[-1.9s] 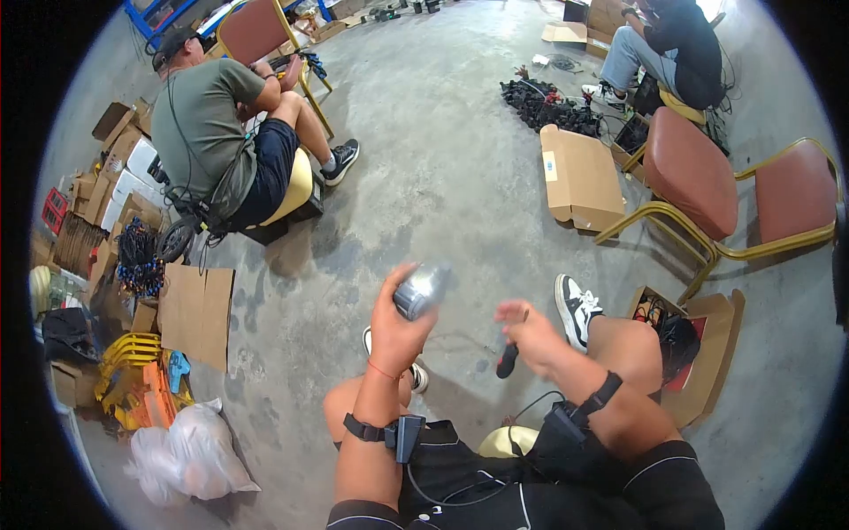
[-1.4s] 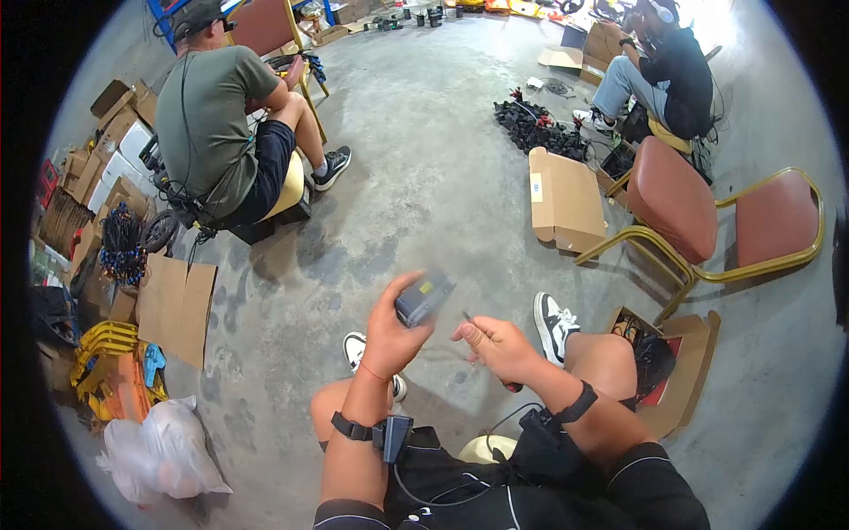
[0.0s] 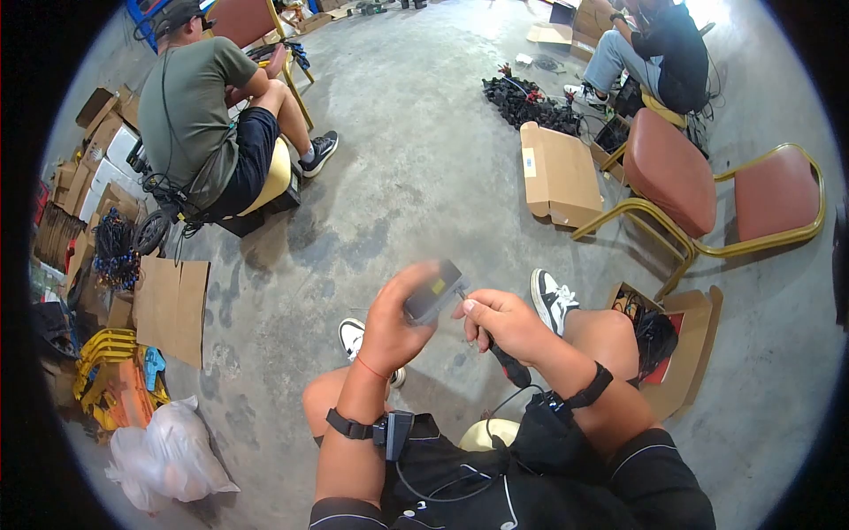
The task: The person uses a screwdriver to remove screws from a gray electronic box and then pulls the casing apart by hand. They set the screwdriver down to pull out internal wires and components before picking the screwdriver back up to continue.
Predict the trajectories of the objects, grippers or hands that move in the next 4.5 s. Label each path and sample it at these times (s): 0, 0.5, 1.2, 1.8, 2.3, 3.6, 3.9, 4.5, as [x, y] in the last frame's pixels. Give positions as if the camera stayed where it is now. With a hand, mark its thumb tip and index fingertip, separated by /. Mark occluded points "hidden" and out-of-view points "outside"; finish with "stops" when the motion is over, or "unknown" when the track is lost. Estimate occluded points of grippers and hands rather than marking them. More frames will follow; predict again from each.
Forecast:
gray electronic box with black wires: [432, 291] [431, 289] [438, 292] [439, 291] [454, 291] [358, 295] [367, 292] [349, 283]
screwdriver with black and red handle: [492, 343] [494, 339] [497, 339] [491, 334] [492, 334] hidden hidden [471, 341]
left hand: [430, 314]/[434, 269] [432, 313]/[432, 266] [432, 313]/[442, 273] [431, 314]/[440, 272] [443, 308]/[456, 275] [372, 309]/[343, 277] [378, 304]/[353, 272] [369, 300]/[340, 261]
right hand: [466, 301]/[455, 318] [465, 305]/[454, 316] [463, 311]/[463, 314] [464, 295]/[458, 301] [470, 291]/[468, 298] [471, 349]/[472, 351] [479, 351]/[478, 355] [453, 318]/[452, 325]

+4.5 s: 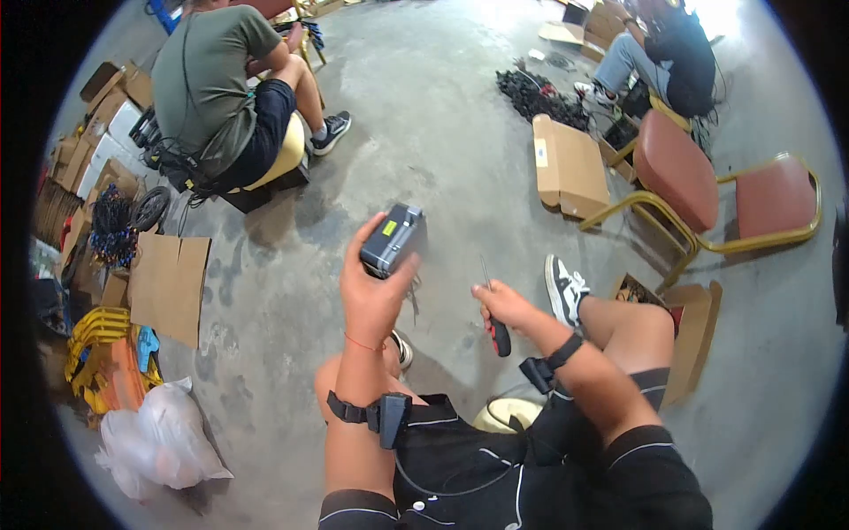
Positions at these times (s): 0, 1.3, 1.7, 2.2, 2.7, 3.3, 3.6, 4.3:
gray electronic box with black wires: [393, 241] [476, 257] [482, 261] [493, 265] [490, 262] [489, 264] [486, 265] [476, 268]
screwdriver with black and red handle: [495, 315] [531, 338] [526, 335] [538, 341] [544, 344] [567, 315] [567, 306] [564, 285]
left hand: [413, 259]/[384, 218] [468, 280]/[482, 234] [471, 281]/[489, 243] [479, 286]/[501, 247] [481, 284]/[496, 242] [483, 285]/[488, 242] [488, 283]/[480, 244] [487, 284]/[465, 249]
right hand: [478, 292]/[475, 299] [509, 299]/[494, 314] [501, 304]/[496, 309] [504, 303]/[501, 308] [506, 291]/[497, 306] [511, 289]/[516, 286] stops

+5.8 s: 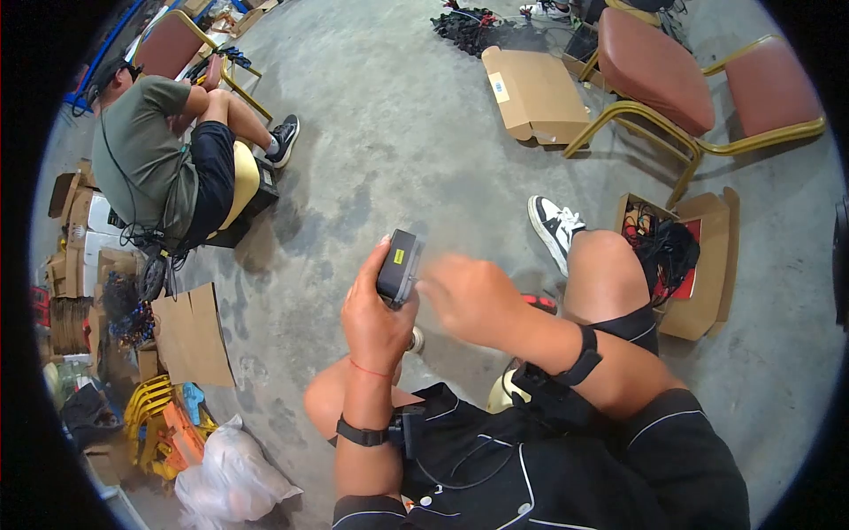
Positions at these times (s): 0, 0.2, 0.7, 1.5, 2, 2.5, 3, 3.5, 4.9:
gray electronic box with black wires: [399, 266] [400, 269] [401, 265] [337, 254] [325, 257] [316, 245] [309, 242] [323, 253] [333, 273]
screwdriver with black and red handle: [523, 302] [502, 333] [524, 299] [455, 252] [422, 249] [416, 279] [423, 285] [443, 290] [443, 307]
left hand: [411, 288]/[388, 243] [413, 289]/[391, 243] [407, 286]/[390, 239] [362, 263]/[323, 239] [309, 254]/[308, 235] [303, 249]/[304, 224] [341, 249]/[295, 218] [353, 269]/[309, 220] [356, 293]/[320, 243]
right hand: [428, 287]/[436, 287] [421, 294]/[430, 309] [432, 291]/[437, 286] [417, 250]/[420, 262] [423, 296]/[422, 277] [440, 316]/[424, 273] [456, 318]/[436, 277] [484, 292]/[452, 296] [484, 300]/[452, 296]

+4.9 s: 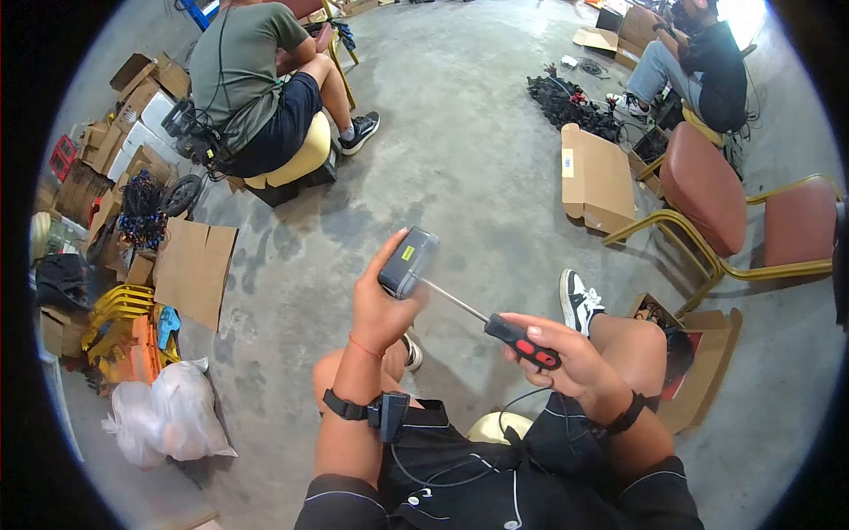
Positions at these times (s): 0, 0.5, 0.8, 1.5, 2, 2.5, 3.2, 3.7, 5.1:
gray electronic box with black wires: [409, 262] [414, 265] [406, 264] [424, 262] [424, 259] [423, 257] [419, 258] [430, 263] [482, 291]
screwdriver with black and red handle: [494, 325] [497, 328] [489, 315] [505, 316] [500, 324] [500, 321] [499, 317] [505, 319] [512, 352]
left hand: [420, 288]/[408, 233] [423, 290]/[412, 237] [421, 286]/[407, 237] [434, 285]/[426, 235] [431, 281]/[423, 229] [433, 282]/[420, 228] [429, 282]/[418, 228] [435, 286]/[429, 233] [475, 311]/[490, 264]
right hand: [532, 327]/[501, 319] [511, 353]/[504, 319] [512, 343]/[493, 317] [526, 340]/[514, 308] [517, 346]/[503, 335] [512, 335]/[517, 306] [509, 337]/[514, 313] [507, 330]/[516, 308] [494, 316]/[491, 314]

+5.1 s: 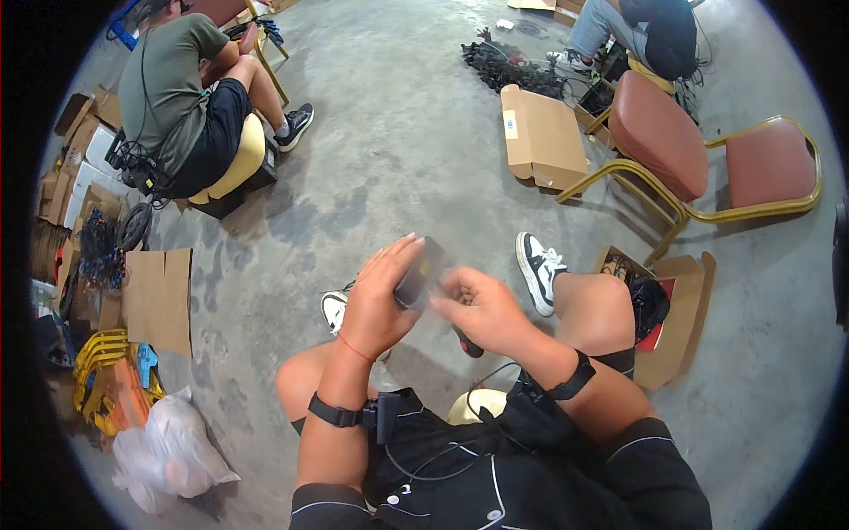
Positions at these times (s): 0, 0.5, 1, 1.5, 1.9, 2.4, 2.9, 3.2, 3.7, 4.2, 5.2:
gray electronic box with black wires: [421, 273] [420, 265] [424, 263] [417, 261] [342, 252] [332, 268] [340, 260] [319, 264] [333, 250] [374, 224] [341, 235]
screwdriver with black and red handle: [464, 333] [473, 328] [477, 327] [480, 325] [490, 315] [470, 348] [476, 339] [463, 320] [481, 300] [441, 259] [476, 246]
left hand: [418, 296]/[423, 244] [415, 285]/[420, 238] [420, 284]/[425, 240] [408, 276]/[416, 237] [350, 272]/[327, 223] [339, 283]/[323, 243] [352, 274]/[333, 235] [324, 261]/[308, 232] [309, 243]/[327, 222] [361, 212]/[371, 184] [343, 253]/[350, 202]
right hand: [438, 298]/[436, 295] [436, 289]/[428, 297] [439, 286]/[437, 297] [445, 284]/[447, 293] [457, 283]/[458, 288] [455, 320]/[455, 326] [468, 306]/[466, 311] [448, 312]/[448, 316] [449, 264]/[453, 255] [405, 265]/[415, 221] [459, 230]/[459, 227]

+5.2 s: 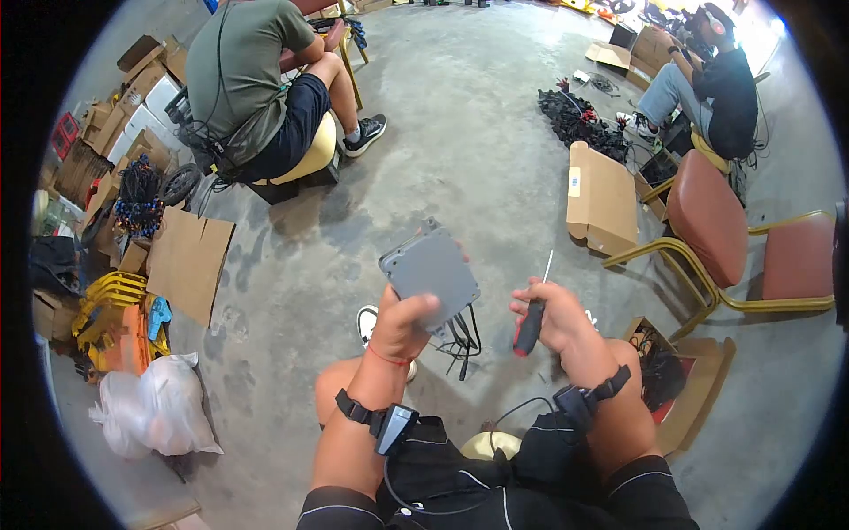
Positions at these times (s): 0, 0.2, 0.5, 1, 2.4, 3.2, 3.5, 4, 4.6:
gray electronic box with black wires: [430, 274] [417, 273] [399, 266] [396, 266] [413, 263] [409, 266] [412, 266] [404, 262] [393, 269]
screwdriver with black and red handle: [537, 305] [514, 305] [497, 298] [501, 328] [465, 292] [431, 281] [424, 291] [472, 311] [495, 358]
left hand: [433, 295]/[440, 243] [419, 298]/[432, 239] [402, 285]/[409, 236] [399, 287]/[399, 246] [414, 276]/[422, 239] [411, 278]/[423, 240] [414, 278]/[424, 240] [409, 274]/[415, 242] [404, 305]/[390, 233]
right hand: [527, 287]/[524, 282] [510, 296]/[502, 293] [506, 335]/[500, 288] [530, 353]/[518, 323] [471, 260]/[509, 200] [437, 260]/[453, 206] [442, 280]/[463, 218] [510, 298]/[567, 244] [522, 382]/[526, 365]

